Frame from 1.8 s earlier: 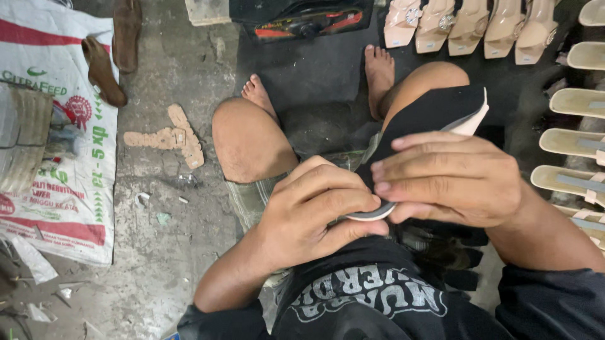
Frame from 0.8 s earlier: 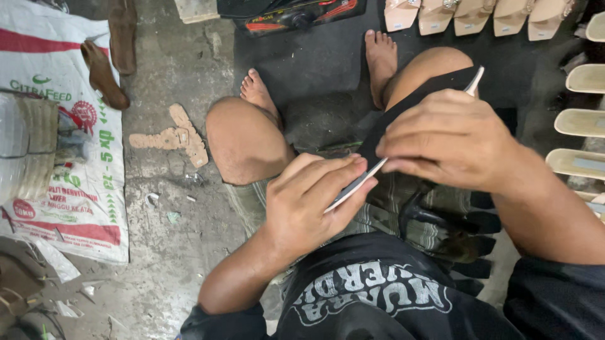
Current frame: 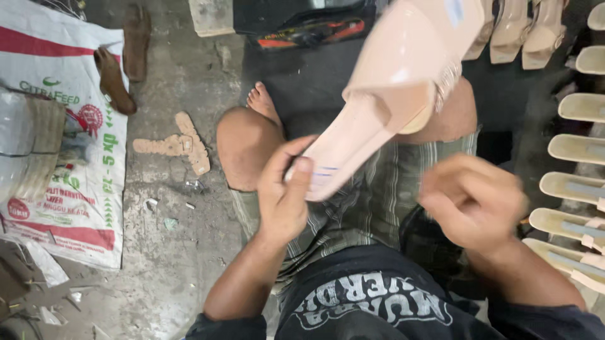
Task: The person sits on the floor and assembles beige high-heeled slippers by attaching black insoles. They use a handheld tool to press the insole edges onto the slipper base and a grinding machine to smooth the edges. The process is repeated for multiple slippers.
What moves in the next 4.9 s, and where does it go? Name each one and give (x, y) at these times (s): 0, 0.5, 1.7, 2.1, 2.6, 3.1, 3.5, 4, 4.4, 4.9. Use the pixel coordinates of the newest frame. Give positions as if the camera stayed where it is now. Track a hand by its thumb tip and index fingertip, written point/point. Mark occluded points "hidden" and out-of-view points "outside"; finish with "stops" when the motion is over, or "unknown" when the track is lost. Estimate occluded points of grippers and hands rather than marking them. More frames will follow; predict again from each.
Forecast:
beige slipper with round buckle and black sole: (392, 90) (372, 132) (337, 196) (337, 197) (334, 197) (335, 197) (329, 196) (342, 173) (349, 187) (351, 193)
black-handled hammer: hidden hidden (450, 243) (424, 235) (421, 229) (414, 208) (416, 213) (440, 192) (444, 209) (442, 200)
left hand: (318, 166)/(322, 149) (355, 145)/(361, 133) (350, 233)/(333, 143) (353, 233)/(335, 148) (349, 231)/(330, 152) (348, 219)/(334, 153) (325, 205)/(325, 145) (351, 194)/(343, 133) (361, 209)/(358, 160) (360, 196)/(362, 171)
right hand: (418, 198)/(423, 177) (396, 149)/(386, 138) (415, 243)/(411, 226) (377, 238)/(374, 228) (375, 233)/(372, 223) (371, 220)/(366, 209) (371, 219)/(370, 207) (393, 203)/(389, 190) (394, 219)/(387, 206) (390, 202)/(388, 190)

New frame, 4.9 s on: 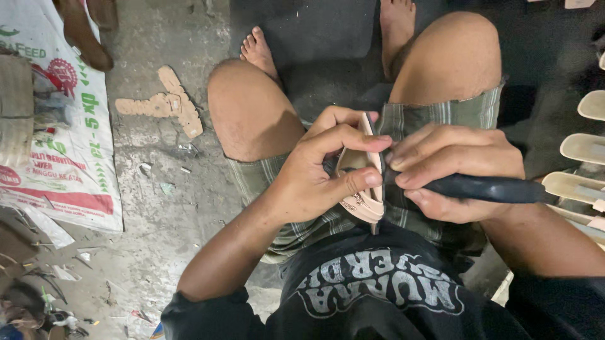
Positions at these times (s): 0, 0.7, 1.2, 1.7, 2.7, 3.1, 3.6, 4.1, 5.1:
beige slipper with round buckle and black sole: (364, 175) (373, 158) (364, 214) (362, 215) (355, 212) (361, 167) (354, 183) (354, 193) (436, 184)
black-handled hammer: (473, 187) (478, 187) (435, 217) (439, 222) (426, 228) (437, 236) (431, 237) (428, 205) hidden
left hand: (375, 179)/(379, 150) (384, 202)/(397, 126) (364, 227)/(381, 191) (369, 243)/(368, 215) (367, 248)/(379, 185) (363, 188)/(308, 115) (369, 244)/(341, 142) (355, 214)/(323, 126) (431, 194)/(493, 142)
right hand: (412, 190)/(410, 176) (417, 202)/(415, 190) (392, 226)/(389, 219) (398, 243)/(393, 234) (390, 249)/(380, 234) (387, 214)/(400, 195) (386, 236)/(385, 226) (389, 220)/(385, 209) (495, 215)/(498, 171)

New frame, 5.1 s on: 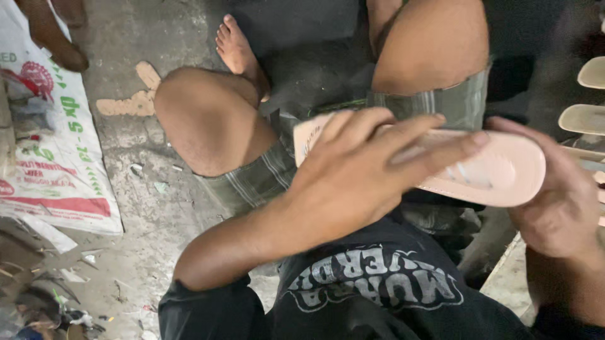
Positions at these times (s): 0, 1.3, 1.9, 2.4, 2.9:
beige slipper with round buckle and black sole: (425, 162) hidden hidden outside outside
left hand: (403, 179)/(456, 125) (404, 18)/outside (402, 10)/outside outside outside

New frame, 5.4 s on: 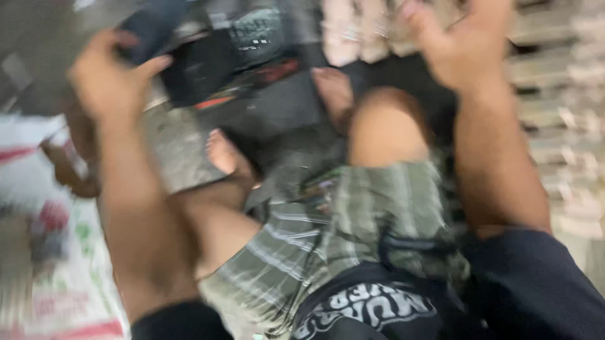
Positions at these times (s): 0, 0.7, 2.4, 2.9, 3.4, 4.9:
black rubber sole: (151, 28) (320, 174) (401, 153) (401, 153) (401, 153) (392, 244)
beige slipper with round buckle: hidden (571, 221) hidden hidden (298, 10) (348, 257)
left hand: (170, 63)/(131, 36) (297, 176)/(297, 169) (344, 121)/(299, 74) (343, 128)/(301, 85) (228, 58)/(161, 42) (275, 281)/(335, 200)

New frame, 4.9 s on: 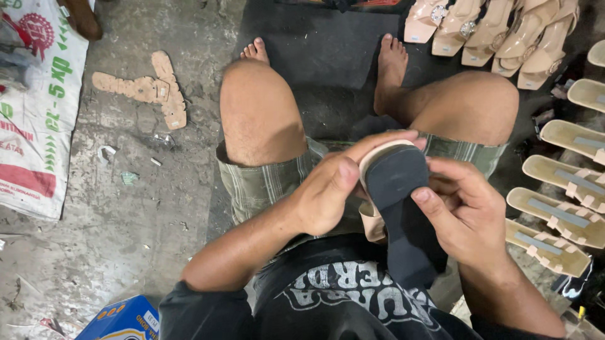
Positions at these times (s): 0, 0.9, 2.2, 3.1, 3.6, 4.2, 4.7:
black rubber sole: (405, 215) (384, 183) (424, 188) (378, 189) (379, 188) (368, 149) (374, 154)
beige slipper with round buckle: (380, 198) (397, 160) (423, 164) (396, 156) (395, 161) (376, 164) (386, 171)
left hand: (340, 165)/(405, 131) (320, 146)/(326, 111) (413, 206)/(405, 173) (376, 167)/(378, 144) (379, 170)/(373, 154) (330, 135)/(313, 119) (403, 183)/(422, 160)
right hand: (421, 195)/(429, 168) (439, 240)/(448, 224) (461, 177)/(475, 163) (418, 175)/(437, 166) (414, 165)/(423, 155) (429, 172)/(447, 154) (413, 180)/(427, 170)

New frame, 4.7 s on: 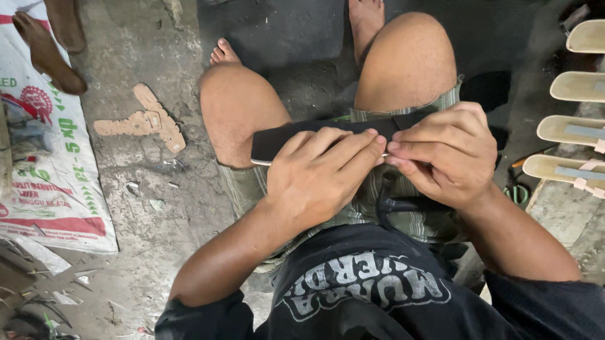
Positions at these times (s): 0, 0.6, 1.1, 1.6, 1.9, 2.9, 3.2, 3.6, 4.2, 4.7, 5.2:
black rubber sole: (350, 134) (370, 138) (374, 136) (384, 134) (391, 131) (391, 190) (378, 189) (381, 164) (382, 162) (390, 158) hidden
beige slipper with round buckle: (350, 159) (371, 156) (376, 151) (381, 147) (385, 145) (392, 205) (381, 205) (383, 183) (386, 179) (389, 176) (421, 82)
left hand: (369, 168)/(380, 140) (380, 163)/(386, 141) (375, 158)/(381, 138) (370, 151)/(371, 137) (376, 149)/(380, 131) (358, 269)/(338, 229) (349, 271)/(330, 231) (343, 225)/(332, 199) (348, 214)/(336, 201) (325, 222)/(329, 197) (363, 177)/(349, 143)
right hand: (386, 158)/(394, 146) (411, 159)/(419, 140) (437, 162)/(437, 141) (460, 152)/(448, 137) (487, 153)/(472, 145) (381, 262)/(373, 218) (363, 256)/(354, 213) (356, 201)/(356, 180) (374, 188)/(375, 174) (365, 194)/(374, 182) (429, 127)/(412, 107)

